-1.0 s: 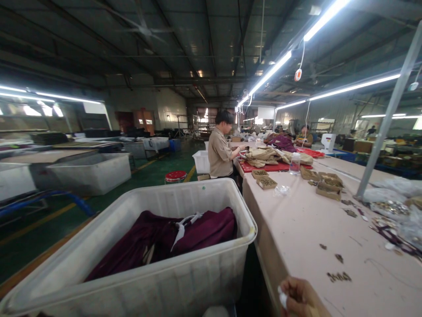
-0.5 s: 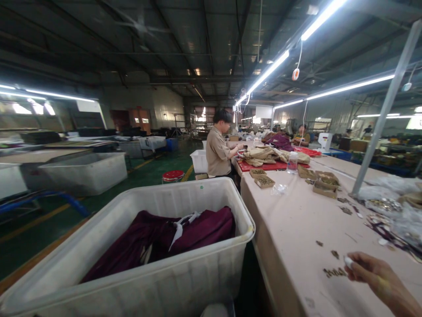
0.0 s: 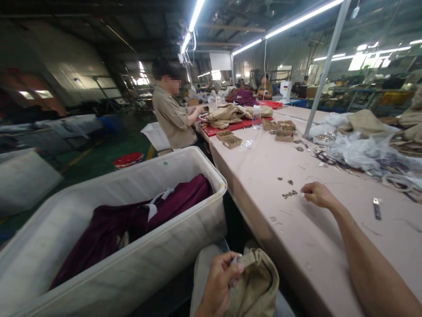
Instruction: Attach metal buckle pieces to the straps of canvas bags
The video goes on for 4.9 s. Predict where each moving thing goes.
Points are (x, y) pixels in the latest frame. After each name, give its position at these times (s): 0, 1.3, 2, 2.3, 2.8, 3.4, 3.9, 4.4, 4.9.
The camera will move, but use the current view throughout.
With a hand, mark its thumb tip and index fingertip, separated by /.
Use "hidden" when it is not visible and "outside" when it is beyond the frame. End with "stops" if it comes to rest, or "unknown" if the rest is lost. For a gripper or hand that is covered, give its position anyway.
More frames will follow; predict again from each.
khaki canvas bag with white-wrapped strap: (254, 286) hidden (246, 305) outside outside outside outside outside outside
small metal buckle piece: hidden hidden hidden hidden (243, 270) (248, 271) (251, 273) (250, 271) (253, 266)

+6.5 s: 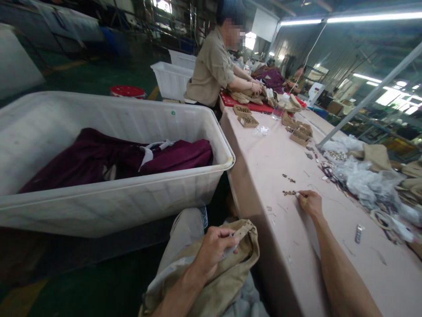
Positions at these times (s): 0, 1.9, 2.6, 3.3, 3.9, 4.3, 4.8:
khaki canvas bag with white-wrapped strap: (223, 280) (228, 298) (225, 304) (224, 310) (224, 312) (224, 307) (219, 292)
small metal buckle piece: hidden (251, 237) (254, 240) (254, 246) (251, 249) (255, 248) (263, 233)
left hand: (239, 239)/(240, 245) (248, 246)/(249, 240) (255, 251)/(255, 250) (251, 257)/(254, 253) (248, 259)/(249, 248) (229, 261)/(237, 242) (187, 253)/(188, 255)
right hand: (300, 194)/(299, 192) (258, 241)/(258, 242) (261, 246)/(263, 247) (265, 251)/(254, 249) (257, 256)/(256, 255) (261, 259)/(254, 248) (263, 241)/(259, 230)

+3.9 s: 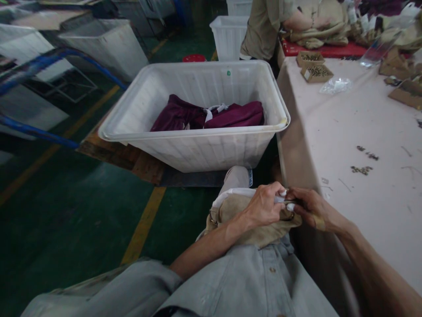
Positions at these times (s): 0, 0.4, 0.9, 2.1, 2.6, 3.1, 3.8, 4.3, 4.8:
khaki canvas bag with white-wrapped strap: (256, 232) (256, 229) (253, 219) (269, 218) (267, 215) (303, 204) (288, 200) (278, 189) (271, 203)
small metal buckle piece: (288, 200) (292, 201) (305, 191) hidden hidden hidden hidden hidden hidden
left hand: (283, 206)/(286, 198) (265, 202)/(275, 191) (231, 185)/(232, 188) (271, 191)/(275, 190) (290, 187)/(286, 187) (288, 176)/(282, 182) (281, 172)/(278, 180) (283, 174)/(278, 181) unknown
right hand: (293, 207)/(292, 206) (297, 211)/(292, 200) (303, 198)/(301, 188) (329, 187)/(324, 190) (334, 189)/(325, 186) (325, 185)/(300, 194) (367, 143)/(370, 147) unknown

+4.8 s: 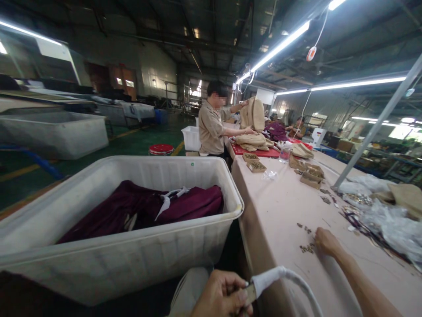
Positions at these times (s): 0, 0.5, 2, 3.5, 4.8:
small metal buckle piece: hidden (288, 280) (266, 295) hidden hidden
right hand: (316, 240)/(319, 241) (298, 288)/(292, 282) (270, 301)/(275, 297) (314, 243)/(316, 239) (275, 314)/outside

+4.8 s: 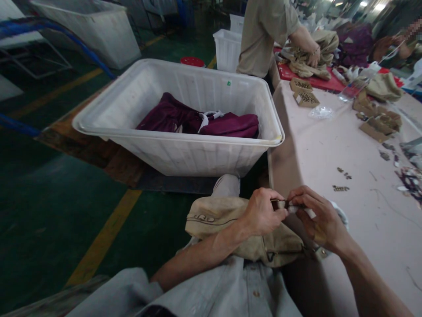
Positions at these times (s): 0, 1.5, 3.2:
khaki canvas bag with white-wrapped strap: (254, 238) (253, 244) (242, 222)
small metal buckle piece: (288, 203) (283, 205) (230, 181)
left hand: (288, 213)/(287, 209) (285, 219)/(280, 207) (226, 184)/(225, 178)
right hand: (299, 209)/(293, 209) (287, 211)/(284, 207) (275, 245)/(282, 230)

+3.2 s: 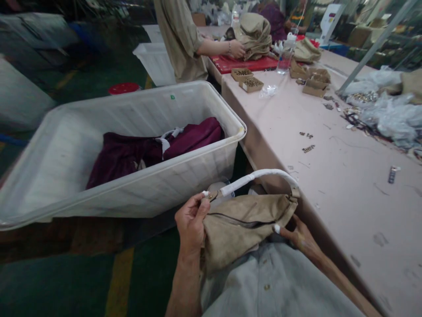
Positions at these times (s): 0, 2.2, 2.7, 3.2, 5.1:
khaki canvas bag with white-wrapped strap: (241, 227) (417, 127) outside hidden hidden
right hand: (278, 229)/(279, 212) outside outside (266, 171)/(261, 171) unknown

